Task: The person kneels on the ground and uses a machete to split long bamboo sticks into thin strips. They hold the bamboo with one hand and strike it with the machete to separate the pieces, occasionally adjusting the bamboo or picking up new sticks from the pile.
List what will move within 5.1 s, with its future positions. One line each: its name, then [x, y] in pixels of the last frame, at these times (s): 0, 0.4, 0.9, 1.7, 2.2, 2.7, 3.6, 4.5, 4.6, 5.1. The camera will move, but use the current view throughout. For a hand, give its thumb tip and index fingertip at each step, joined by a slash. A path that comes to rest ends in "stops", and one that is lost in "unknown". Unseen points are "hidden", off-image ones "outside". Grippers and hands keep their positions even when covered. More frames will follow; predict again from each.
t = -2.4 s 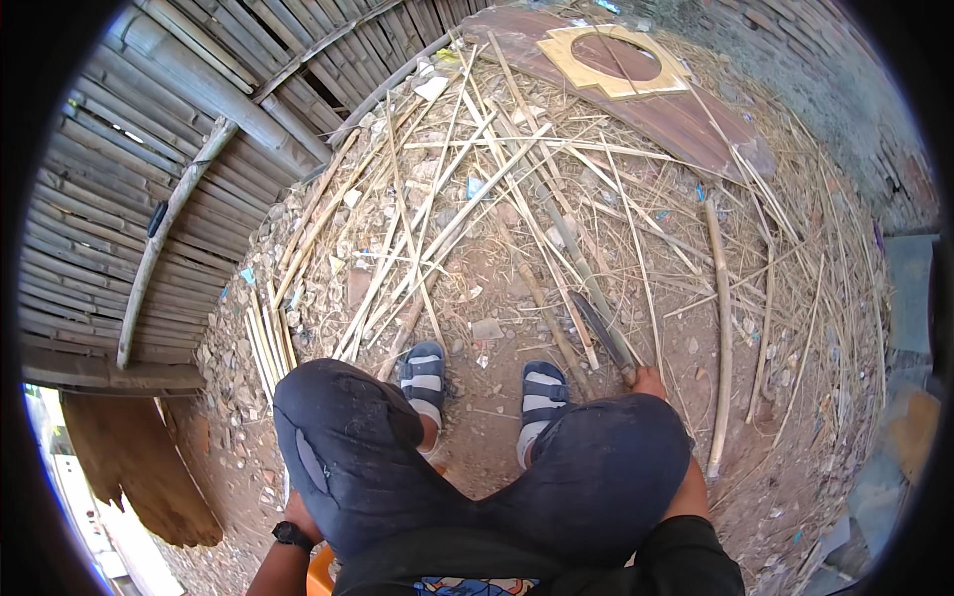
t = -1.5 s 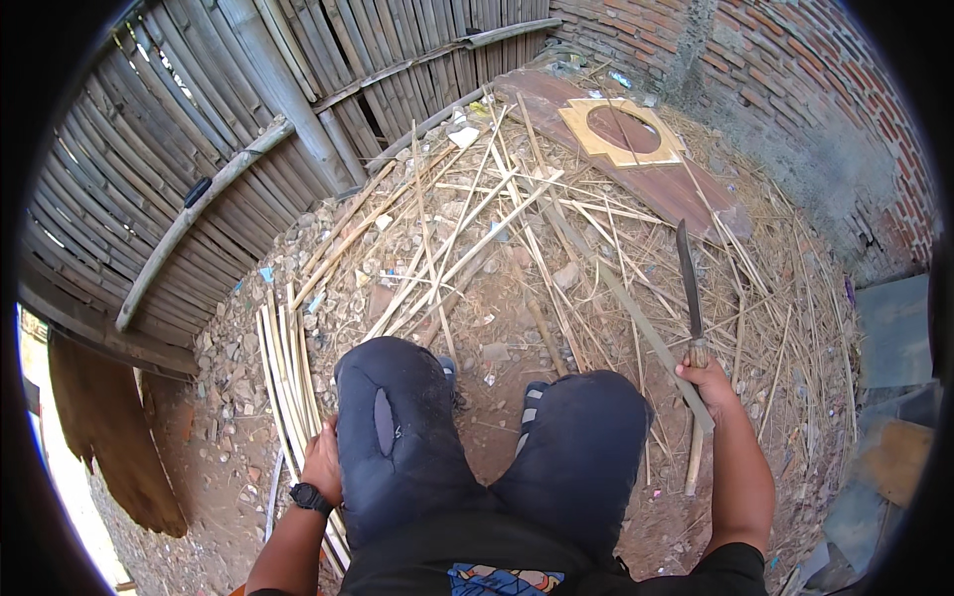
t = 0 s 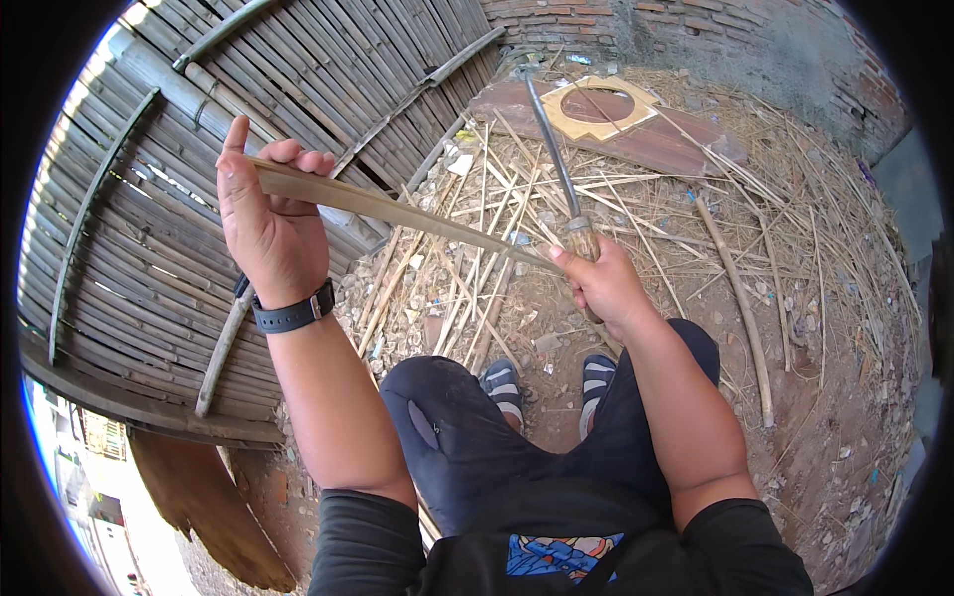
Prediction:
machete with wooden handle: [566, 186] [452, 211] [474, 263] [431, 297] [386, 277] [371, 296] [476, 295] [396, 285] [460, 286] [478, 300]
long flat bamboo strip: [410, 216] [359, 243] [386, 276] [370, 289] [348, 266] [346, 282] [365, 292] [362, 293] [362, 286] [368, 285]
left hand: [224, 161]/[257, 118] [113, 256]/[164, 198] [143, 276]/[156, 296] [122, 254]/[130, 285] [137, 207]/[143, 232] [133, 221]/[135, 242] [137, 251]/[145, 266] [133, 251]/[137, 278] [138, 247]/[142, 270] [126, 220]/[134, 242]
right hand: [555, 247]/[565, 252] [460, 289]/[474, 281] [504, 326]/[508, 320] [470, 363]/[472, 355] [435, 338]/[434, 325] [434, 348]/[431, 331] [482, 352]/[486, 350] [450, 343]/[452, 340] [476, 343]/[478, 341] [488, 355]/[489, 347]

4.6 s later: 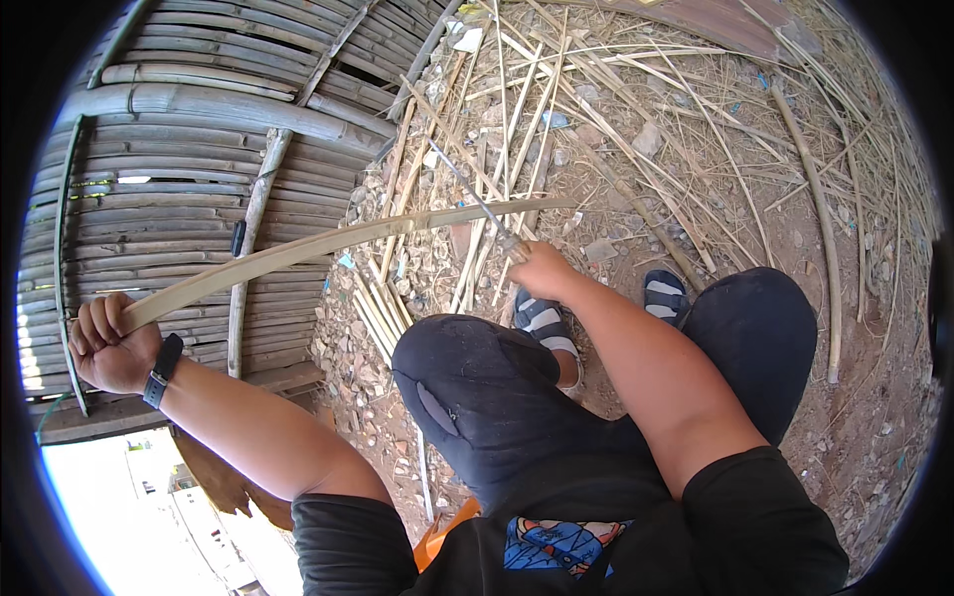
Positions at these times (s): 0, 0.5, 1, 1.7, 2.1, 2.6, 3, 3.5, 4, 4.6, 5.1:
machete with wooden handle: [479, 201] [507, 212] [407, 242] [528, 214] [360, 248] [402, 227] [523, 222] [500, 241] [369, 274] [387, 248] [393, 251]
long flat bamboo strip: [343, 237] [354, 228] [355, 221] [366, 230] [361, 231] [364, 233] [367, 236] [369, 240] [367, 240] [365, 232] [370, 240]
left hand: [76, 338]/[90, 357] [57, 318]/[71, 336] [56, 302]/[69, 314] [59, 304]/[86, 308] [65, 304]/[84, 318] [71, 296]/[91, 318] [85, 290]/[92, 286] [91, 289]/[99, 293] [79, 304]/[99, 327] [70, 309]/[90, 331] [90, 317]/[105, 332]
right hand: [509, 276]/[512, 271] [526, 283]/[527, 270] [480, 293]/[480, 278] [530, 283]/[534, 281] [460, 293]/[460, 277] [467, 291]/[470, 280] [543, 283]/[546, 281] [526, 294]/[529, 287] [472, 299]/[471, 285] [476, 289]/[476, 275] [483, 291]/[480, 273]

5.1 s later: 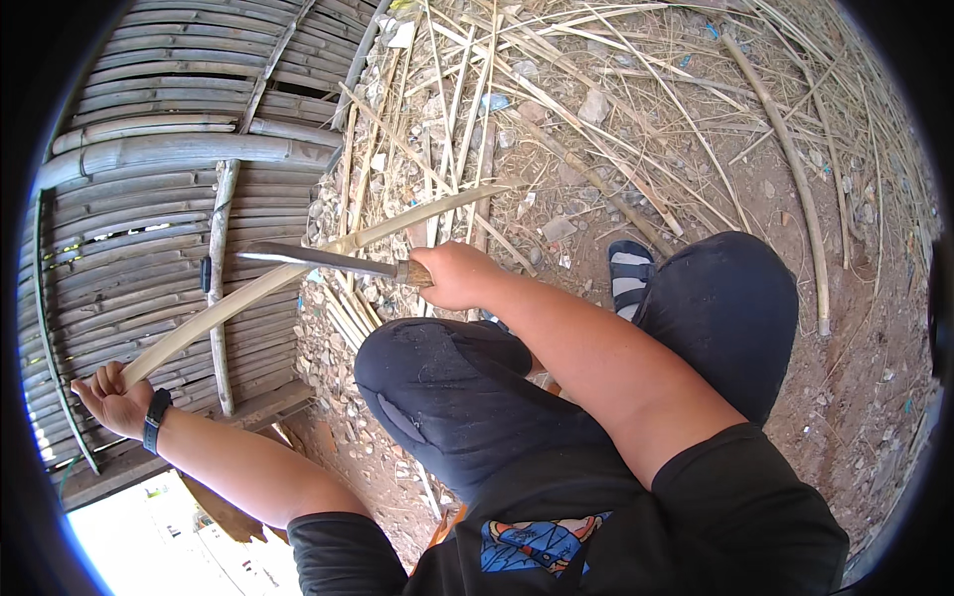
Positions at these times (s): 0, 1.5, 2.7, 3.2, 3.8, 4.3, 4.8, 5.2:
machete with wooden handle: [340, 262] [413, 223] [317, 241] [418, 213] [441, 203] [481, 202] [323, 223] [362, 209]
long flat bamboo strip: [317, 255] [324, 260] [299, 243] [305, 241] [308, 240] [312, 239] [276, 259] [286, 261]
left hand: [75, 382]/[90, 392] [81, 380]/[96, 390] [45, 344]/[57, 351] [46, 334]/[64, 351] [51, 329]/[67, 346] [48, 342]/[69, 365] unknown
right hand: [436, 289]/[431, 271] [442, 284]/[448, 276] [397, 305]/[399, 290] [443, 279]/[450, 273] [456, 269]/[463, 263] [497, 263]/[507, 255] [413, 253]/[414, 219] [432, 259]/[432, 235]

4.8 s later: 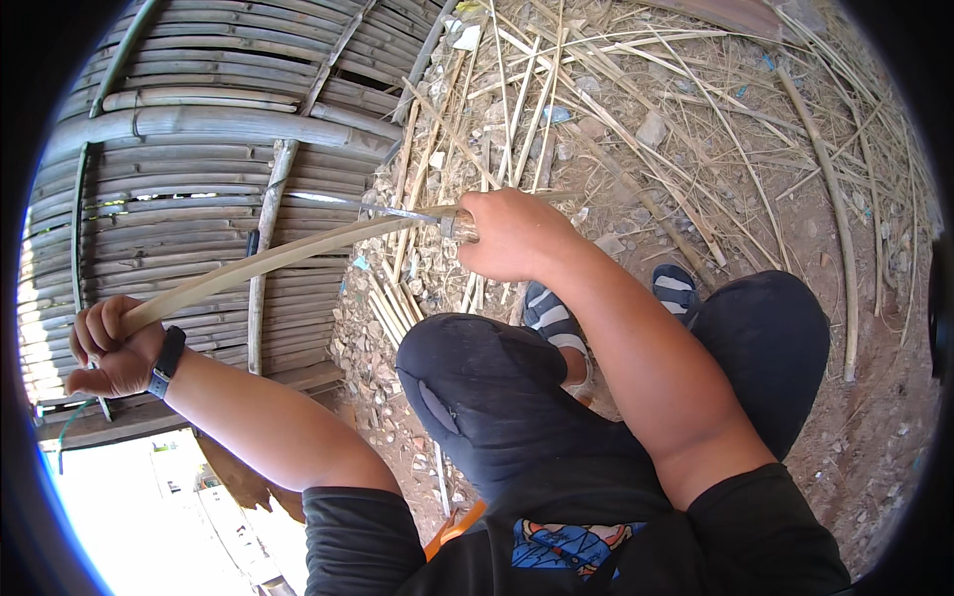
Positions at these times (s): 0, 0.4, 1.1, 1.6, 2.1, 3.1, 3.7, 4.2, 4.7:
machete with wooden handle: [388, 210] [427, 203] [389, 203] [404, 198] [428, 207] [449, 185] [392, 198] [387, 199] [435, 188]
long flat bamboo strip: [335, 238] [345, 242] [353, 225] [360, 214] [364, 226] [355, 221] [338, 213] [337, 213] [346, 212]
left hand: [73, 383]/[87, 360] [83, 398]/[97, 369] [65, 374]/[80, 357] [59, 321]/[77, 329] [81, 332]/[105, 345] [68, 299]/[89, 324] [65, 276]/[73, 279] [61, 253]/[73, 263] [69, 258]/[77, 258]
right hand: [473, 251]/[476, 219] [490, 260]/[491, 236] [475, 266]/[478, 244] [492, 255]/[498, 236] [499, 267]/[499, 246] [483, 261]/[492, 248] [455, 275]/[458, 250] [458, 276]/[465, 244] [478, 265]/[486, 248]

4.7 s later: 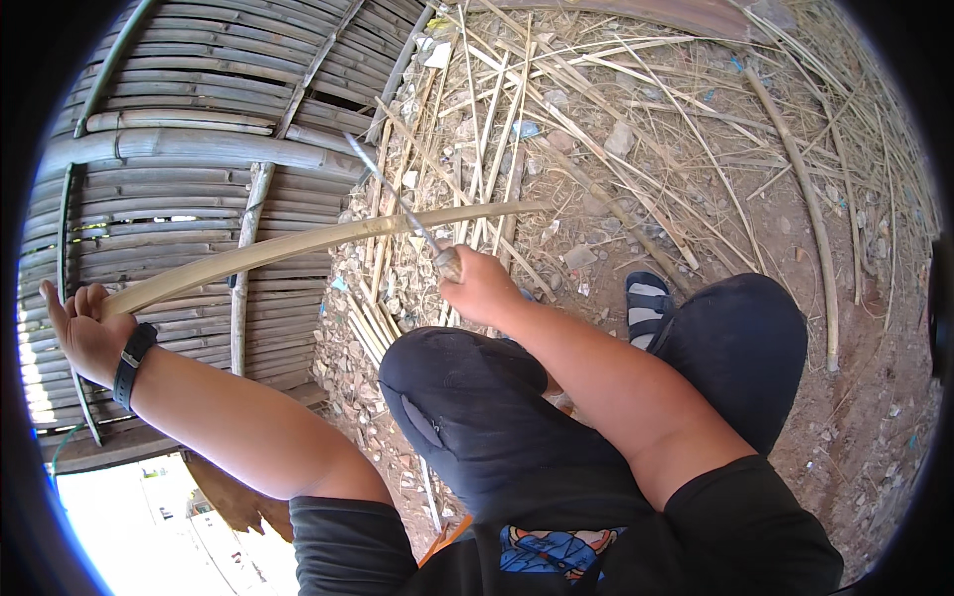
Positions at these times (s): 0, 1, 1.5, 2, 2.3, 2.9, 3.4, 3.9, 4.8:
machete with wooden handle: [405, 210] [391, 225] [399, 225] [366, 222] [354, 233] [461, 209] [466, 224] [417, 217] [389, 225]
long flat bamboo strip: [320, 237] [327, 248] [326, 260] [324, 262] [328, 261] [286, 234] [294, 231] stops
left hand: [59, 284]/[66, 284] [63, 318]/[80, 339] [74, 412]/[85, 391] [74, 428]/[83, 399] [73, 429]/[81, 397] unknown
right hand: [449, 284]/[457, 267] [450, 289]/[451, 268] [471, 274]/[475, 255] [440, 283]/[443, 258] [426, 287]/[431, 259] [488, 302]/[502, 282] [490, 313]/[503, 284] [474, 312]/[484, 285] [470, 312]/[481, 276]

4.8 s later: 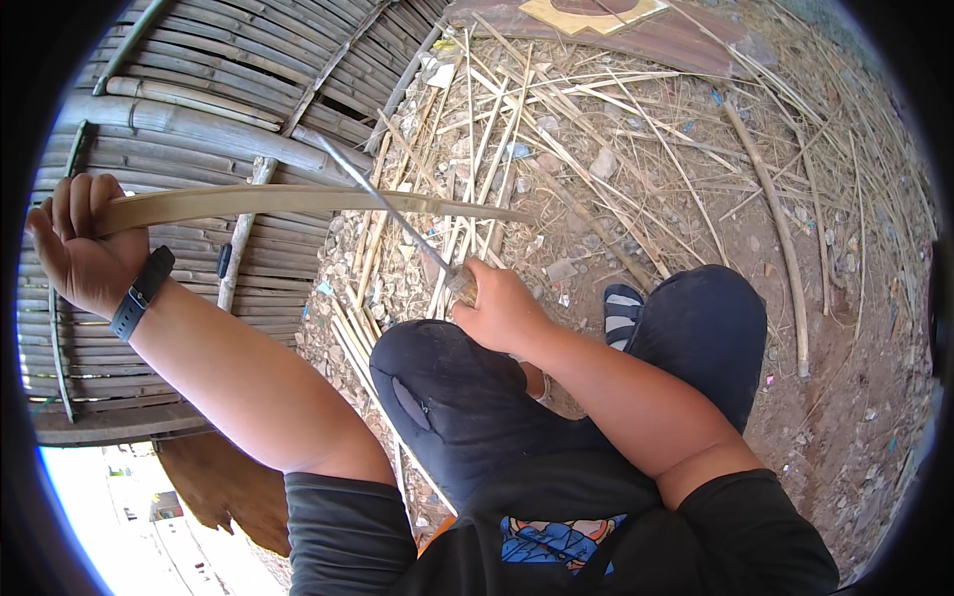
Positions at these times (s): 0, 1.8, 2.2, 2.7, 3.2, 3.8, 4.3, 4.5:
machete with wooden handle: [398, 218] [422, 226] [396, 252] [417, 236] [411, 239] [425, 231] [433, 226] [437, 223]
long flat bamboo strip: [320, 197] [332, 246] [341, 270] stops
right hand: [466, 302]/[476, 272] [473, 299]/[475, 276] [488, 308]/[485, 285] [476, 309]/[481, 288] [474, 310]/[478, 287] [470, 311]/[477, 290] [478, 299]/[481, 283] [477, 301]/[483, 284]

